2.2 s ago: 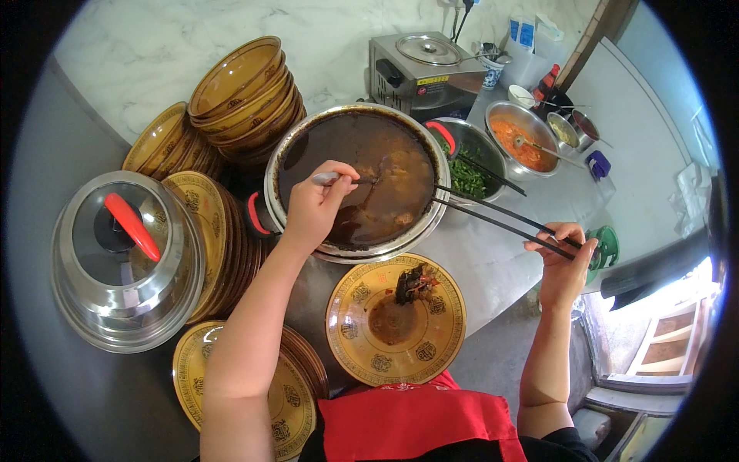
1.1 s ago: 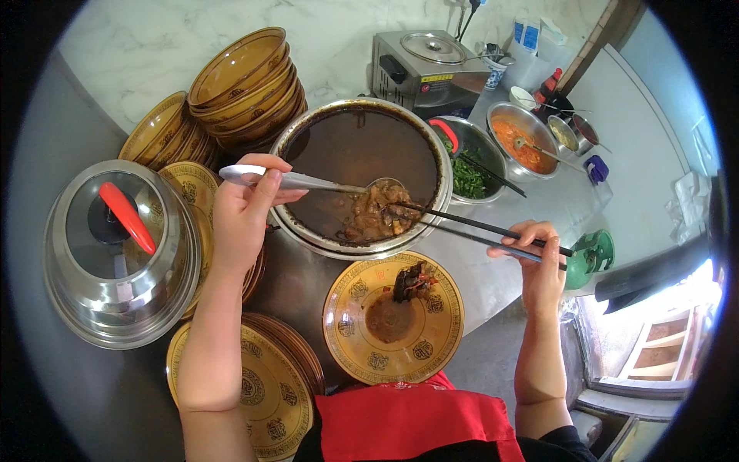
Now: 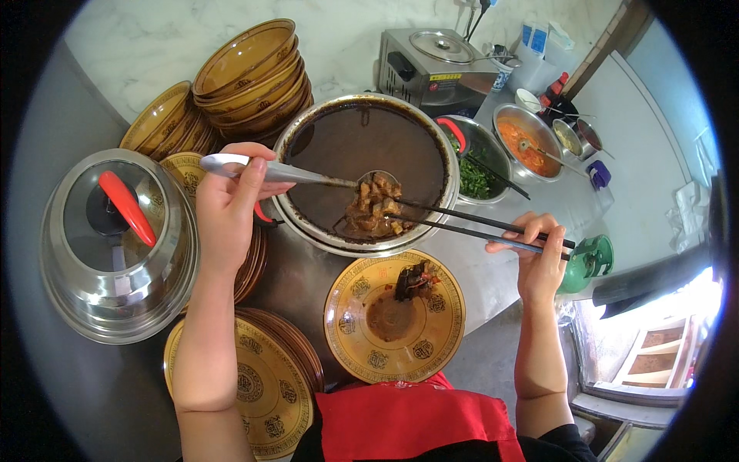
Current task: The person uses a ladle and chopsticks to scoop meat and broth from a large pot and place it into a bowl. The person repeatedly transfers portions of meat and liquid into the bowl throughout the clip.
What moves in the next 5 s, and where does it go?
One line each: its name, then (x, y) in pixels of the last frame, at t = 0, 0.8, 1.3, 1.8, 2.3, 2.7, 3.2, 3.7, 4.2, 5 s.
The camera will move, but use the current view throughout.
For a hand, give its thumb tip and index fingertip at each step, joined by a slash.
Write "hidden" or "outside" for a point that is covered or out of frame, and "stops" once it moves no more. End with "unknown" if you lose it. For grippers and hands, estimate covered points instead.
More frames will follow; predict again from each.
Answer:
metal ladle: (307, 177) (314, 208) (323, 258) (343, 275) (356, 288) (361, 289) (360, 288) (355, 288) (357, 177) (358, 167)
pair of long black chopsticks: (483, 228) (483, 223) (472, 205) (468, 204) (469, 202) (472, 203) (436, 242) (442, 198) (488, 162) (491, 171)
left hand: (256, 158)/(271, 156) (291, 232)/(300, 225) (305, 334)/(310, 326) (331, 355)/(336, 354) (350, 375)/(358, 375) (357, 380)/(362, 377) (352, 374)/(359, 375) (346, 371)/(352, 369) (344, 241)/(356, 233) (355, 186)/(360, 187)
right hand: (565, 225)/(526, 238) (555, 204)/(535, 220) (534, 166)/(520, 186) (527, 160)/(516, 179) (535, 152)/(519, 174) (530, 160)/(504, 188) (434, 257)/(437, 243) (430, 198)/(435, 201) (539, 126)/(515, 153) (550, 140)/(522, 158)

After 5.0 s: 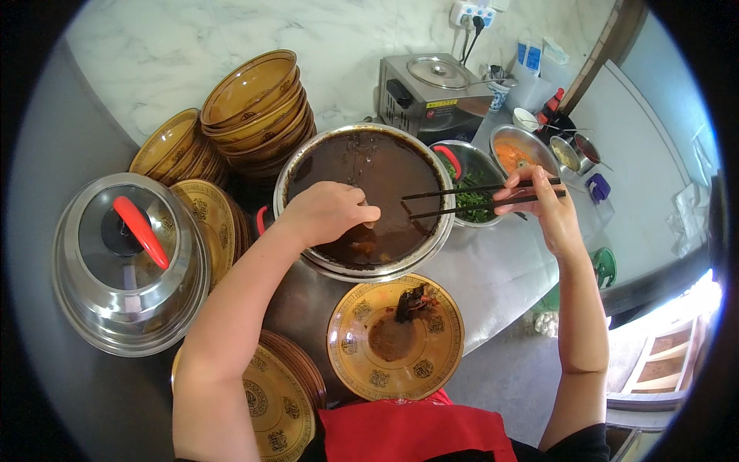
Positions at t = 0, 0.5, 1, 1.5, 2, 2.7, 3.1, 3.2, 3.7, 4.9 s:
metal ladle: (358, 196) (328, 212) (299, 219) (302, 208) (296, 209) (294, 208) (294, 209) (295, 209) (297, 211) (301, 204)
pair of long black chopsticks: (483, 198) (487, 205) (478, 219) (455, 249) (471, 233) (476, 228) (488, 238) (504, 248) (483, 282) (474, 227)
left hand: (355, 215)/(359, 216) (328, 218)/(331, 215) (277, 194)/(284, 196) (274, 183)/(282, 183) (270, 179)/(278, 180) (263, 176)/(273, 177) (263, 178)/(272, 178) (261, 177)/(271, 177) (262, 177)/(272, 177) (279, 177)/(289, 172)
right hand: (539, 164)/(512, 183) (555, 165)/(520, 189) (558, 175)/(515, 204) (548, 224)/(496, 246) (541, 218)/(506, 237) (550, 203)/(527, 229) (567, 218)/(544, 243) (584, 223)/(561, 248) (511, 261)/(509, 278) (555, 196)/(529, 219)

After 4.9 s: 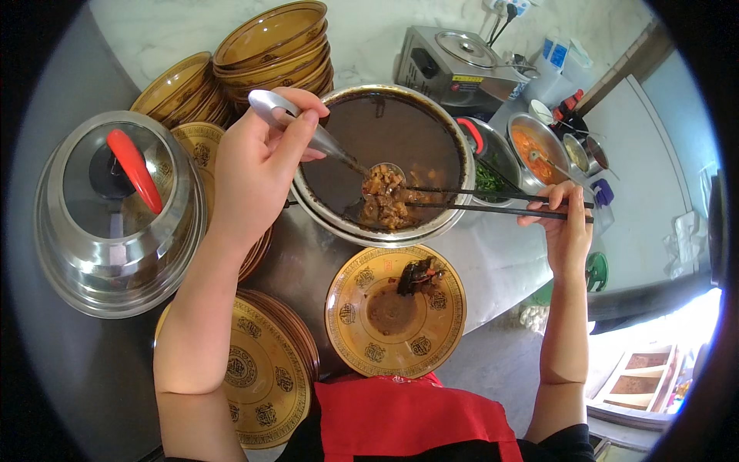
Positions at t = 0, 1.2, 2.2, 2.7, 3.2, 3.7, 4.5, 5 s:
metal ladle: (330, 148) (337, 138) (363, 159) (378, 119) (388, 142) (377, 146) (364, 148) (344, 154)
pair of long black chopsticks: (499, 202) (508, 191) (511, 192) (520, 190) (520, 190) (519, 190) (480, 232) (507, 201)
left hand: (311, 114)/(321, 111) (321, 135)/(328, 130) (358, 150)/(370, 142) (386, 121)/(385, 118) (385, 129)/(388, 129) (355, 130)/(363, 130) (341, 133)/(351, 132) (313, 143)/(326, 137)
right hand: (582, 185)/(554, 203) (585, 181)/(563, 192) (591, 186)/(552, 198) (563, 169)/(539, 189) (554, 174)/(533, 191) (563, 183)/(541, 193) (527, 234)/(501, 240) (585, 207)/(556, 219)

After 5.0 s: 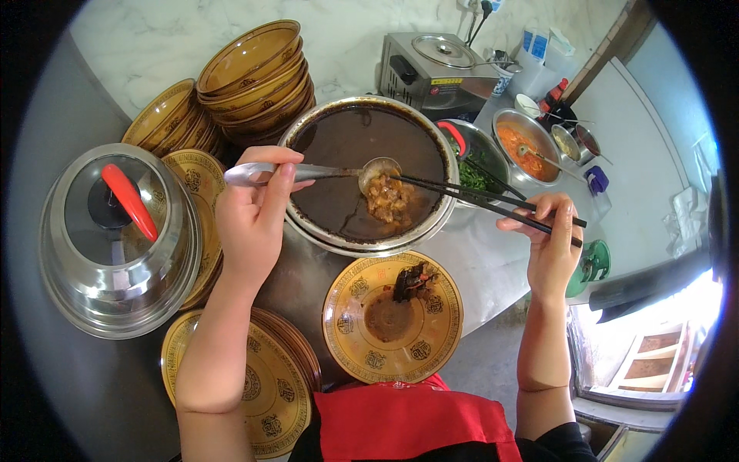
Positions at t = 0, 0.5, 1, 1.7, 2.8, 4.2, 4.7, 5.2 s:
metal ladle: (318, 172) (316, 176) (309, 175) (305, 172) (317, 164) (364, 154) (367, 166) (345, 172)
pair of long black chopsticks: (487, 201) (480, 197) (483, 181) (474, 191) (491, 280) (515, 248) (515, 221) (503, 217)
left hand: (286, 165)/(300, 158) (280, 169)/(293, 162) (261, 162)/(272, 154) (256, 159)/(267, 152) (284, 171)/(291, 161) (370, 151)/(374, 150) (344, 156)/(352, 154) (312, 164)/(321, 161)
right hand: (568, 200)/(539, 214) (555, 196)/(528, 208) (555, 188)/(539, 196) (551, 193)/(532, 205) (555, 265)/(532, 279) (601, 251)/(572, 261) (604, 233)/(570, 234) (583, 219)/(546, 223)

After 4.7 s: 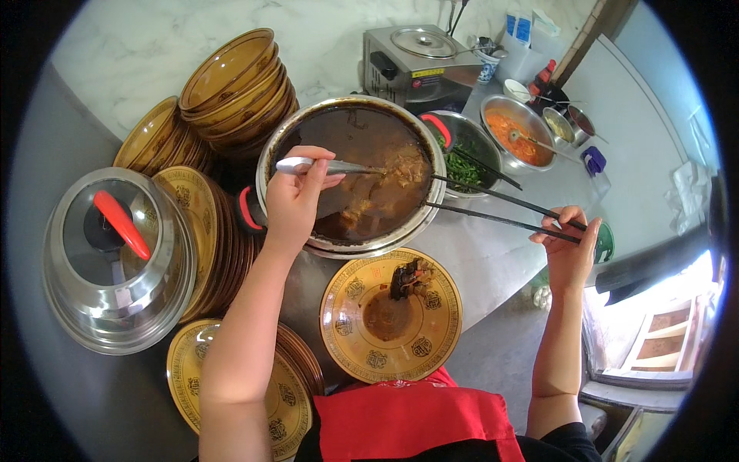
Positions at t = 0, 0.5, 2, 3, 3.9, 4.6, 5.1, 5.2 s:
metal ladle: (346, 167) (322, 176) (284, 188) (329, 186) (362, 174) (321, 191) (275, 194) (274, 193)
pair of long black chopsticks: (506, 210) (493, 207) (458, 205) (501, 274) (495, 271) (500, 266) (480, 226) (469, 226)
left hand: (322, 160)/(330, 157) (288, 172)/(298, 167) (248, 178)/(258, 170) (316, 212)/(320, 203) (358, 194)/(358, 192) (320, 195)/(323, 194) (261, 172)/(269, 174) (254, 172)/(261, 170)
right hand: (601, 217)/(565, 220) (577, 203)/(538, 211) (542, 196)/(516, 211) (571, 259)/(539, 274) (575, 254)/(544, 272) (593, 246)/(559, 265) (591, 213)/(542, 228) (580, 209)/(529, 227)

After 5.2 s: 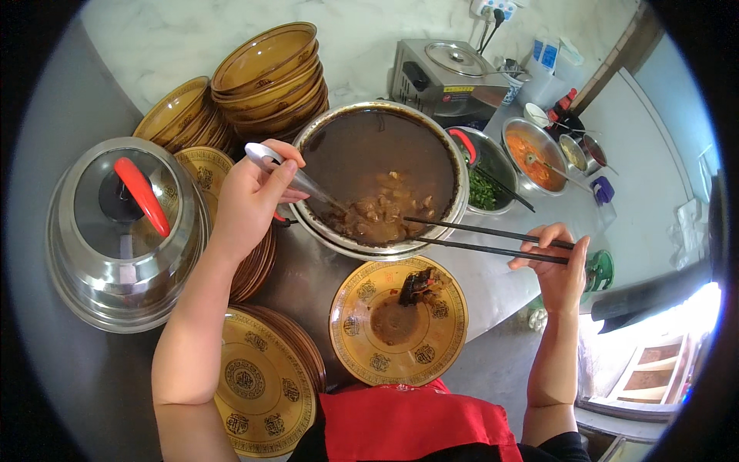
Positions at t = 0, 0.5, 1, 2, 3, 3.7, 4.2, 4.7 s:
metal ladle: (309, 186) (317, 182) (325, 178) (324, 179) (350, 163) (355, 174) (356, 163) (341, 173)
pair of long black chopsticks: (490, 240) (468, 227) (479, 222) (482, 225) (488, 227) (494, 227) (498, 223) (501, 229)
left hand: (292, 162)/(298, 161) (298, 154)/(306, 156) (310, 159)/(319, 159) (304, 159)/(316, 158) (343, 204)/(355, 196) (359, 167)/(365, 161) (367, 165)/(368, 166) (333, 152)/(337, 156)
right hand: (591, 233)/(544, 246) (582, 233)/(530, 237) (561, 228)/(530, 239) (573, 227)/(543, 234) (576, 225)/(540, 236) (581, 227)/(545, 238) (590, 227)/(556, 236) (596, 228)/(560, 238)

